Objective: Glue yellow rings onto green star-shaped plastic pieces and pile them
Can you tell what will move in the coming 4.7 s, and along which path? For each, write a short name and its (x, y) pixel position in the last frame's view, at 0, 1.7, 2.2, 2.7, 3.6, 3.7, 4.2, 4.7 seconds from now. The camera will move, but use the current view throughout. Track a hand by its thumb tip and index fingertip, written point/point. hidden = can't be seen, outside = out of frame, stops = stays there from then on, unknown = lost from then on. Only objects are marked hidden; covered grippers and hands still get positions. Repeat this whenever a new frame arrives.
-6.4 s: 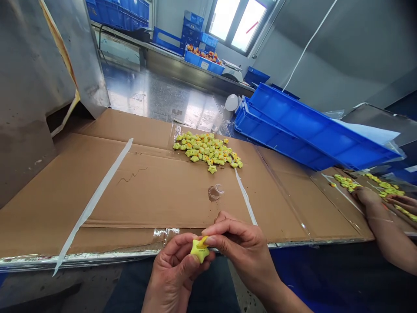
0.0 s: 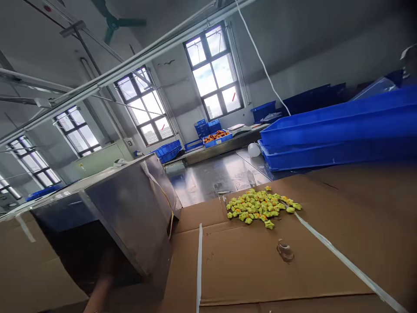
green plastic star: hidden (227, 218) (250, 254) outside outside outside outside outside

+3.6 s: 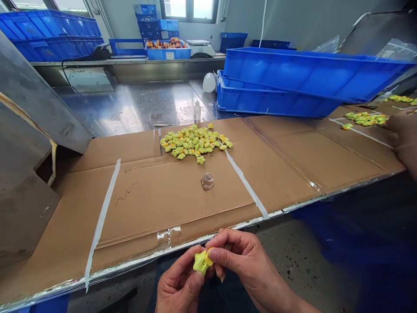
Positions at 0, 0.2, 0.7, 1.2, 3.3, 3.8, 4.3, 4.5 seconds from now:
green plastic star: (201, 263) (202, 263) (201, 264) (197, 259) hidden hidden (201, 234) (202, 232)
small yellow ring: (208, 258) (209, 256) (210, 258) (211, 249) (205, 176) (205, 178) (214, 171) (213, 178)
left hand: (204, 270)/(197, 248) (205, 271)/(197, 249) (202, 271)/(195, 248) (198, 262)/(195, 247) unknown
right hand: (208, 250)/(206, 251) (209, 247)/(207, 250) (208, 252)/(206, 256) (211, 239)/(211, 247) (210, 172)/(206, 176) (209, 174)/(206, 178) (213, 163)/(214, 167) (212, 172)/(213, 173)

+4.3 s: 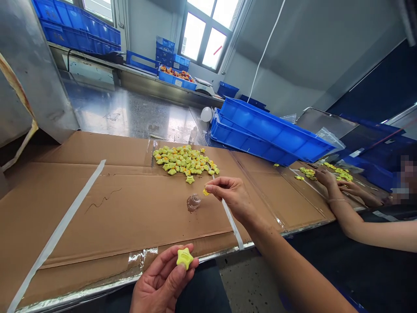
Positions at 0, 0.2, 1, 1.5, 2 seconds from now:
green plastic star: (184, 257) (186, 254) (192, 260) (192, 263) (192, 270)
small yellow ring: (205, 192) (206, 199) (195, 249) (195, 252) (195, 262)
left hand: (191, 262)/(183, 248) (193, 257)/(185, 245) (199, 267)/(186, 252) (198, 268)/(187, 254) (200, 277)/(186, 264)
right hand: (206, 185)/(206, 189) (206, 193)/(206, 195) (192, 245)/(194, 243) (193, 246)/(194, 248) (195, 256)/(192, 263)

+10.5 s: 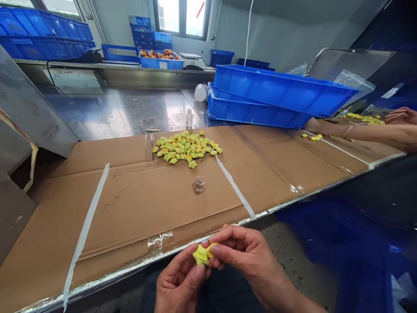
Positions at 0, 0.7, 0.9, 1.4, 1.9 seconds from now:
left hand: (208, 266)/(195, 245) (208, 270)/(196, 247) (207, 269)/(197, 246) (199, 257)/(193, 246) (200, 266)/(194, 243)

